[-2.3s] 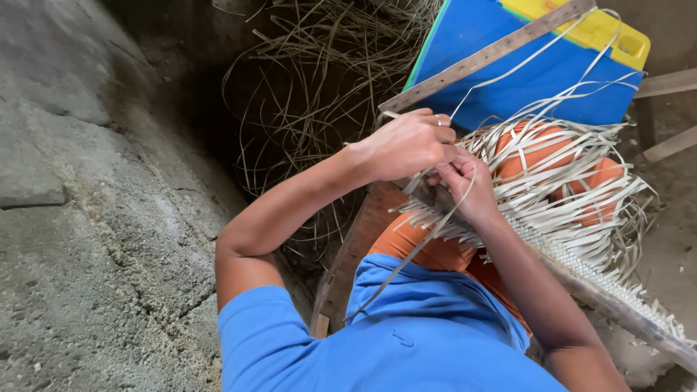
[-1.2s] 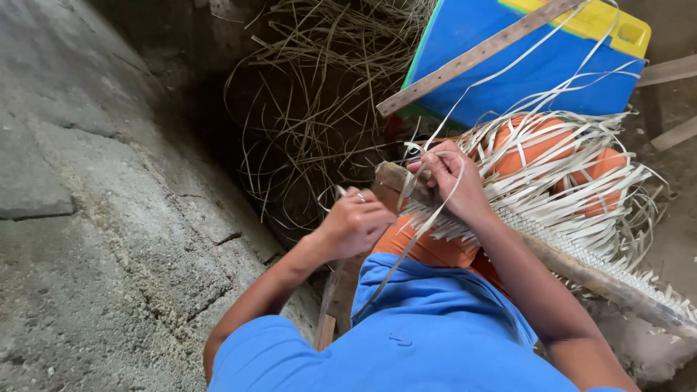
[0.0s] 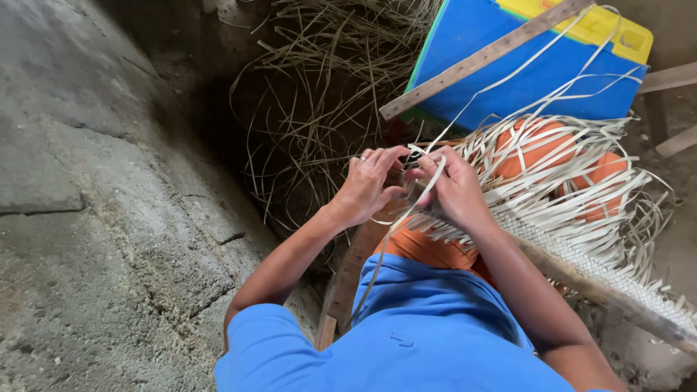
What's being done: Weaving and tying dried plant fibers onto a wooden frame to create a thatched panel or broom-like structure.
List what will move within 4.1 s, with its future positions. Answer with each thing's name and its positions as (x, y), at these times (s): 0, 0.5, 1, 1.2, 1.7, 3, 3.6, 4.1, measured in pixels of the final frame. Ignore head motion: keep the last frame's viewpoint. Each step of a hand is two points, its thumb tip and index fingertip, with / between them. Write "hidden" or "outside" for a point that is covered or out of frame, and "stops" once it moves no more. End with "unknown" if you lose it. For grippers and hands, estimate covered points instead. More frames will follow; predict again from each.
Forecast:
long pale fiber strip: (405, 216) (397, 196) (378, 198) (376, 199) (355, 159) (391, 204) (394, 197) (406, 188)
left hand: (401, 194)/(406, 151) (403, 193)/(401, 169) (408, 196)/(408, 144) (417, 167)/(426, 157) (401, 146)/(394, 150) (411, 176)/(411, 182) (393, 209)/(399, 209) (410, 198)/(402, 177)
right hand: (424, 157)/(424, 164) (417, 162)/(414, 161) (401, 187)/(414, 149) (404, 187)/(420, 148) (403, 190)/(429, 140) (399, 197)/(420, 149) (399, 201)/(406, 168) (398, 204)/(406, 169)

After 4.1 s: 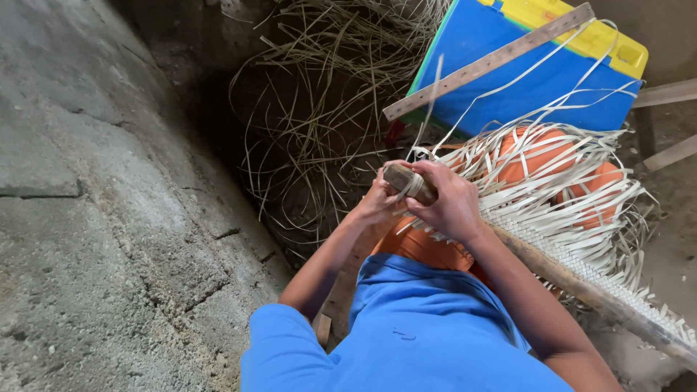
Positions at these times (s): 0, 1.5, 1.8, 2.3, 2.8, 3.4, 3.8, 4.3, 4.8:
long pale fiber strip: (409, 186) (413, 187) (414, 188) (406, 195) (407, 197) (407, 196) (403, 199) (398, 209) (405, 201)
woven fiber panel with loose ends: (550, 229) (552, 225) (548, 223) (531, 208) (527, 209) (530, 209) (531, 212) (537, 216) (552, 234)
thick wooden pole: (544, 267) (545, 264) (546, 263) (533, 258) (531, 261) (533, 262) (533, 264) (534, 266) (548, 276)
left hand: (413, 196)/(406, 175) (422, 205)/(414, 203) (402, 208)/(411, 203) (397, 213)/(411, 206) (408, 193)/(415, 192) (417, 186)/(410, 186) (393, 218)/(400, 215) (390, 221)/(387, 227) (400, 218)/(400, 224)
right hand: (403, 201)/(413, 166) (411, 200)/(428, 182) (434, 207)/(426, 192) (421, 212)/(428, 184) (418, 208)/(419, 186) (419, 209)/(422, 187) (417, 205)/(425, 183) (415, 206)/(412, 178) (408, 211)/(405, 204)

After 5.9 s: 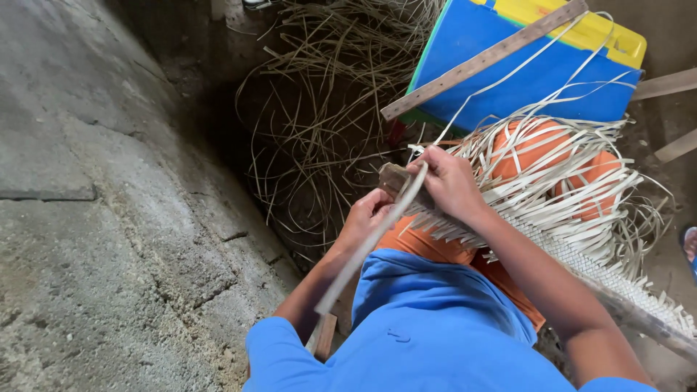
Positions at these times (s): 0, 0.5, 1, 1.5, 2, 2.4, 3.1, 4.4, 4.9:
long pale fiber strip: (401, 205) (410, 207) (394, 189) (392, 140) (406, 190) (399, 200) (399, 201) (398, 203) (403, 211)
left hand: (397, 207)/(397, 204) (397, 202)/(404, 202) (402, 200)/(403, 201) (401, 199)/(402, 189) (402, 199)/(403, 193) (392, 191)/(398, 189) (397, 202)/(403, 203) (388, 205)/(390, 208) (392, 172)/(404, 191)
right hand: (411, 170)/(414, 168) (412, 163)/(418, 166) (409, 166)/(412, 166) (405, 171)/(408, 157) (403, 170)/(402, 171) (403, 202)/(417, 182) (411, 202)/(408, 164) (409, 201)/(406, 166) (411, 189)/(413, 189)

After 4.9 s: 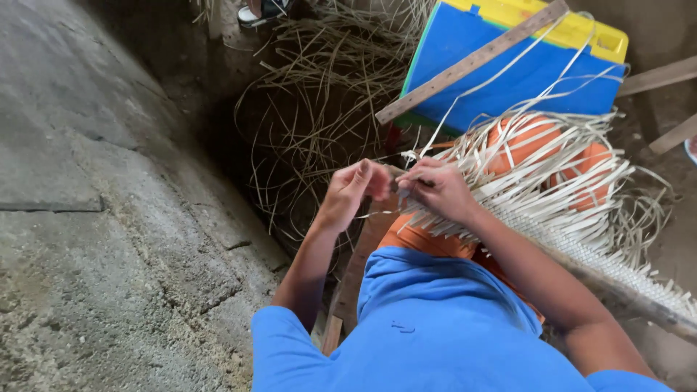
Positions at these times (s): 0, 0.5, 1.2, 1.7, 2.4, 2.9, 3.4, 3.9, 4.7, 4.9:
long pale fiber strip: (396, 209) (398, 198) (405, 188) (399, 157) (414, 136) (409, 184) (411, 302) (435, 296) (465, 216) (445, 249)
left hand: (381, 171)/(394, 189) (397, 206)/(398, 210) (396, 193)/(402, 199) (410, 142)/(399, 147) (413, 153)/(411, 143) (361, 239)/(376, 260) (393, 186)/(380, 195) (406, 160)/(409, 169) (403, 176)/(407, 177) (398, 173)/(405, 170)
right hand: (403, 187)/(404, 187) (405, 173)/(404, 174) (408, 171)/(407, 172) (408, 169)/(410, 167) (405, 172)/(408, 167) (408, 169)/(409, 168) (406, 170)/(407, 169) (407, 174)/(410, 170) (411, 175)/(418, 162) (413, 178)/(422, 163)

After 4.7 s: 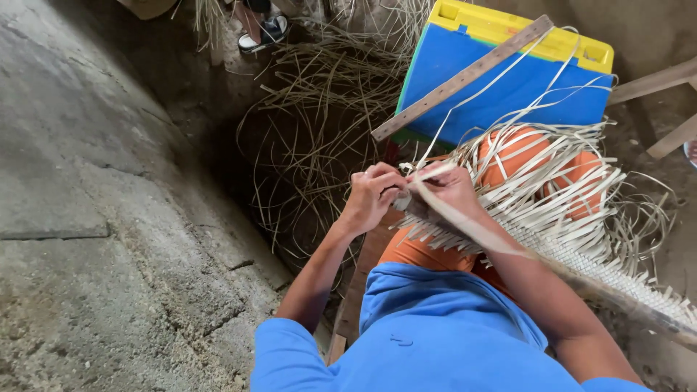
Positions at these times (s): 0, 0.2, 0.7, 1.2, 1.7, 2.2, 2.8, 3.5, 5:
long pale fiber strip: (463, 226) (446, 261) (468, 279) (441, 293) (370, 234) (399, 203) (398, 212) (404, 180) (392, 192)
woven fiber panel with loose ends: (536, 229) (535, 230) (535, 233) (534, 231) (533, 228) (528, 228) (527, 228) (531, 229) (546, 241)
thick wooden pole: (538, 267) (538, 268) (538, 270) (536, 266) (536, 265) (532, 269) (530, 270) (534, 271) (546, 284)
left hand: (400, 189)/(404, 191) (396, 187)/(402, 183) (410, 180)/(403, 178) (390, 237)/(392, 237) (351, 257)/(352, 256) (395, 223)/(395, 222) (383, 235)/(400, 229) (394, 175)/(405, 173) (403, 223)/(407, 217)
right hand: (408, 188)/(415, 176) (410, 191)/(419, 176) (402, 211)/(400, 203) (406, 196)/(402, 192) (414, 177)/(407, 172) (408, 185)/(403, 179) (402, 191)/(426, 147) (405, 185)/(448, 137) (396, 201)/(387, 197)

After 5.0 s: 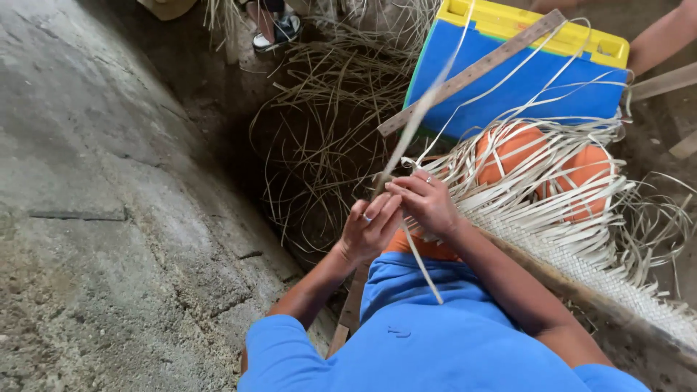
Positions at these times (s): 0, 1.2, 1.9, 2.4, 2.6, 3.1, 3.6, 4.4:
long pale fiber strip: (390, 180) (393, 194) (393, 213) (395, 219) (392, 219) (399, 201) (392, 190) (382, 203)
left hand: (399, 210)/(404, 205) (405, 212)/(400, 211) (395, 191)/(395, 190) (385, 244)/(391, 240) (379, 270)/(404, 250) (413, 220)/(419, 223) (389, 191)/(385, 186) (359, 211)/(367, 207)
right hand: (394, 189)/(386, 186) (402, 189)/(390, 183) (408, 180)/(406, 171) (409, 178)/(405, 172) (410, 177)/(405, 168) (406, 187)/(398, 183) (405, 189)/(402, 192) (406, 183)/(403, 181)

